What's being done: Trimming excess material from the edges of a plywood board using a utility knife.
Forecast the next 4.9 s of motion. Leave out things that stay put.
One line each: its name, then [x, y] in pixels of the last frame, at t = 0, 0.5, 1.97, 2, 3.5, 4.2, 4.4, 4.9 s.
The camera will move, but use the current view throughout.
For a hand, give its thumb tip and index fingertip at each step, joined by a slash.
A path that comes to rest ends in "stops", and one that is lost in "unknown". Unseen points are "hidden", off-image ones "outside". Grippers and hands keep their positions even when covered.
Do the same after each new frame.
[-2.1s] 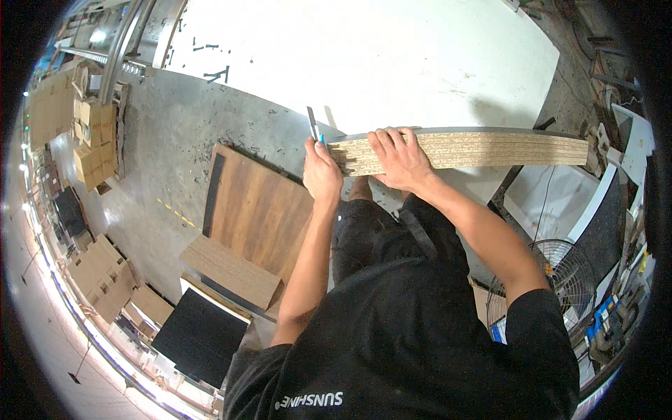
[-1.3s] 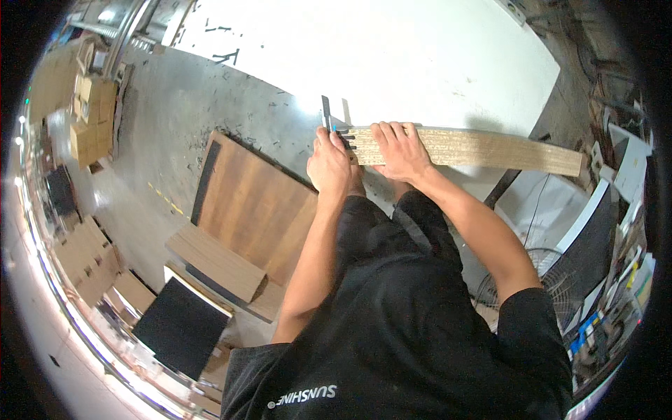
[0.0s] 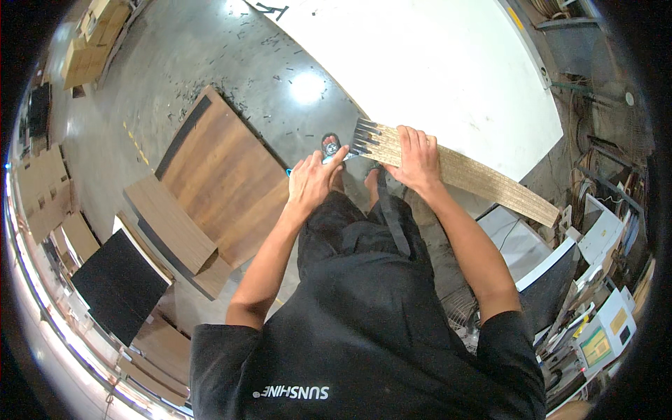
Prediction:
blue utility knife: [321, 164] [325, 141] [319, 118] [329, 121] [319, 127] [307, 83] [293, 124] [327, 147]
single long black board: hidden hidden hidden hidden [459, 162] [459, 87] [468, 78] [465, 79]
left hand: [339, 168]/[346, 146] [340, 146]/[346, 124] [336, 117]/[326, 115] [350, 124]/[338, 117] [337, 138]/[324, 117] [307, 81]/[313, 86] [299, 129]/[301, 125] [350, 157]/[332, 130]
right hand: [387, 162]/[402, 127] [386, 162]/[402, 127] [398, 165]/[411, 128] [397, 165]/[410, 128] [463, 182]/[469, 172] [469, 91]/[473, 87] [455, 89]/[469, 67] [417, 174]/[430, 141]

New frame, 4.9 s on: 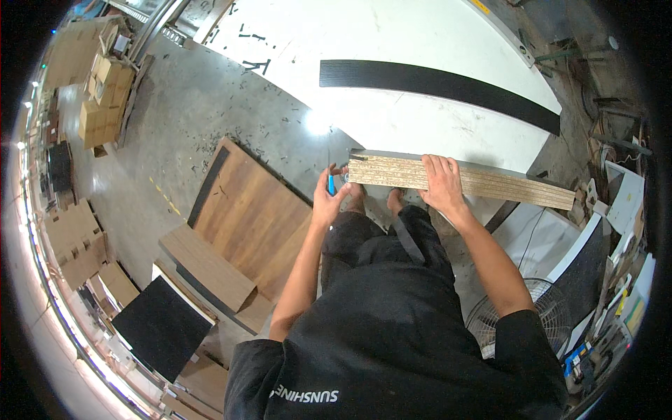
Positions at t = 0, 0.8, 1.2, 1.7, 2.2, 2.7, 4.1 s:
blue utility knife: [331, 181] [346, 169] [344, 156] [345, 152] [344, 170] [333, 162] [354, 94]
stack of black-faced plywood boards: [465, 180] [464, 178] [463, 178] [463, 177] [466, 179] [466, 178] [484, 184]
left hand: [353, 186]/[333, 164] [349, 171]/[344, 153] [339, 149]/[347, 141] [339, 151]/[345, 143] [342, 181]/[340, 158] [340, 172]/[344, 151] [351, 180]/[353, 151]
right hand: [420, 188]/[425, 154] [419, 187]/[426, 154] [414, 185]/[421, 151] [413, 184]/[419, 153] [413, 184]/[419, 156] [413, 185]/[419, 156] [470, 194]/[480, 163]

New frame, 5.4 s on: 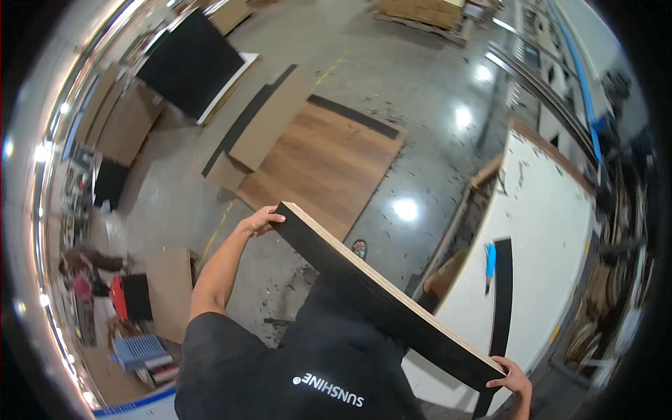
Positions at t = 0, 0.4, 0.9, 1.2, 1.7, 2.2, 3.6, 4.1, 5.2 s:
stack of black-faced plywood boards: [378, 299] [340, 235] [335, 170] [345, 143] [359, 125] [354, 129] [344, 127] stops
left hand: [286, 226]/[293, 216] [246, 220]/[248, 220] [248, 170]/[252, 174] [249, 139]/[251, 141] [289, 106]/[290, 109] [310, 106]/[308, 107] [318, 108]/[319, 112] [326, 111]/[328, 121] [369, 124]/[372, 135]
right hand: [484, 391]/[488, 366] [495, 242]/[495, 229] [456, 149]/[457, 155] [460, 130]/[459, 134] [440, 130]/[445, 136] [418, 146]/[423, 152] [396, 137]/[401, 145] [397, 135]/[403, 138] [385, 132]/[388, 129]

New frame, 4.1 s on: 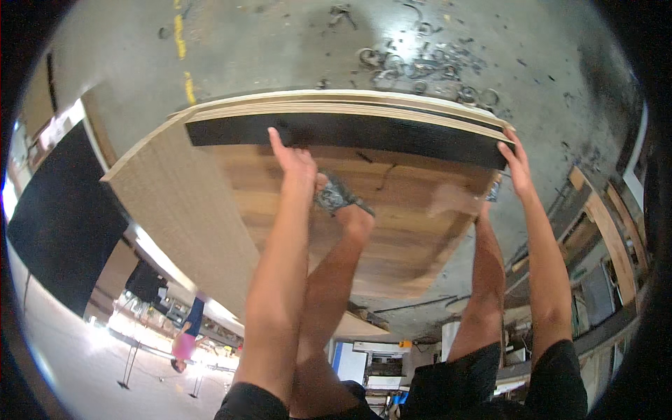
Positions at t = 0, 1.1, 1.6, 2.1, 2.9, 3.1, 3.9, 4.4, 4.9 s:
stack of black-faced plywood boards: [357, 127] [347, 123] [348, 124] [345, 122] [352, 125] [374, 127] [382, 128] [381, 135] [381, 135]
left hand: [275, 128]/[293, 125] [424, 128]/[431, 133] [262, 132]/[282, 130] [214, 125]/[231, 120] [229, 121]/[244, 116] [315, 122]/[328, 115] [452, 142]/[449, 141] [431, 269]/[424, 256] [532, 323]/[525, 305]
right hand: [501, 144]/[504, 129] [475, 148]/[470, 116] [517, 122]/[520, 111] [514, 134]/[499, 131] [489, 141]/[487, 135] [493, 142]/[493, 134] [482, 143]/[485, 122] [509, 262]/[509, 251] [541, 316]/[537, 303]

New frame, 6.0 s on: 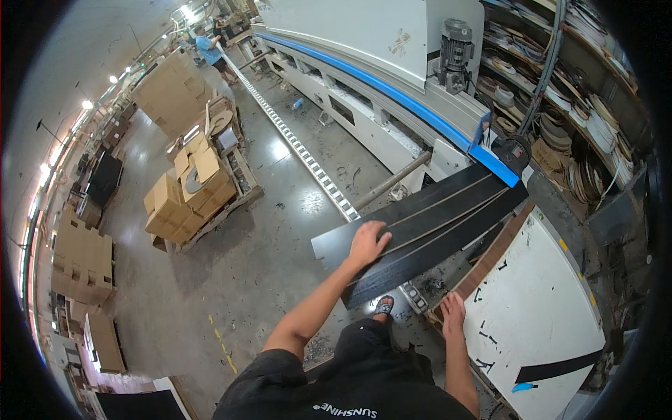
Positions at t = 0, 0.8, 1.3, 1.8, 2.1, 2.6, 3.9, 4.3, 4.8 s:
bunch of long black laminated boards: [425, 231] [429, 230] [434, 232] [434, 230] [428, 229] [450, 249] [506, 298] [508, 300] [517, 323]
left hand: [389, 235]/[383, 225] [393, 206]/[376, 210] [394, 211]/[377, 212] [401, 212]/[384, 210] [403, 211]/[389, 210] [421, 235]/[407, 233] [491, 326]/[491, 290] [491, 318]/[490, 288] [488, 366]/[492, 334]
right hand: [453, 296]/[451, 292] [439, 251]/[439, 258] [437, 256]/[430, 264] [434, 246]/[432, 250] [425, 239]/[426, 245] [440, 261]/[442, 267] [505, 317]/[506, 318] [509, 329]/[511, 328] [516, 336]/[518, 335]

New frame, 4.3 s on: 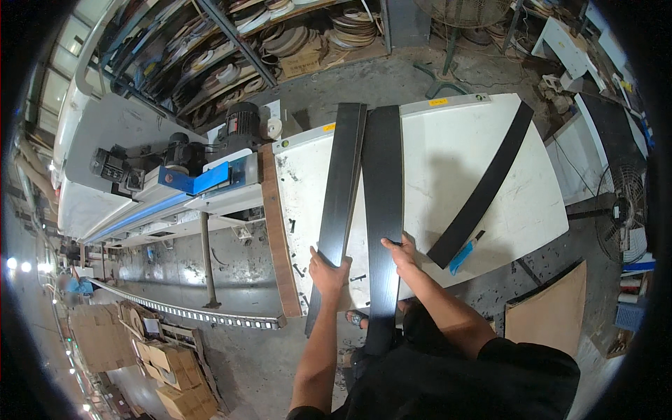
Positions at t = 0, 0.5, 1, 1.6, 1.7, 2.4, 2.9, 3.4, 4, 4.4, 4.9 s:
single long black board: [490, 184] [490, 184] [490, 184] [490, 184] [490, 184] [481, 182] [405, 222] [206, 333] [223, 399] [199, 402] [171, 397]
bunch of long black laminated boards: [360, 215] [390, 221] [382, 219] [328, 219] [339, 223] [339, 223] [339, 223] hidden hidden hidden hidden
left hand: [345, 261]/[311, 249] [388, 297]/[354, 276] [373, 305]/[345, 286] [341, 297]/[307, 288] [358, 290]/[327, 279] [434, 263]/[425, 225] [349, 334]/[316, 312] [276, 397]/[256, 394] [260, 410]/[266, 417] [225, 410]/[233, 419] [189, 405]/[196, 413]
right hand: [381, 240]/[386, 233] [392, 239]/[397, 232] [378, 236]/[388, 229] [394, 241]/[401, 232] [432, 243]/[437, 238] [481, 236]/[478, 234] [403, 221]/[390, 223] [222, 344]/[222, 337] [236, 352]/[239, 347] [193, 378]/[199, 375] [183, 392]/[186, 390]

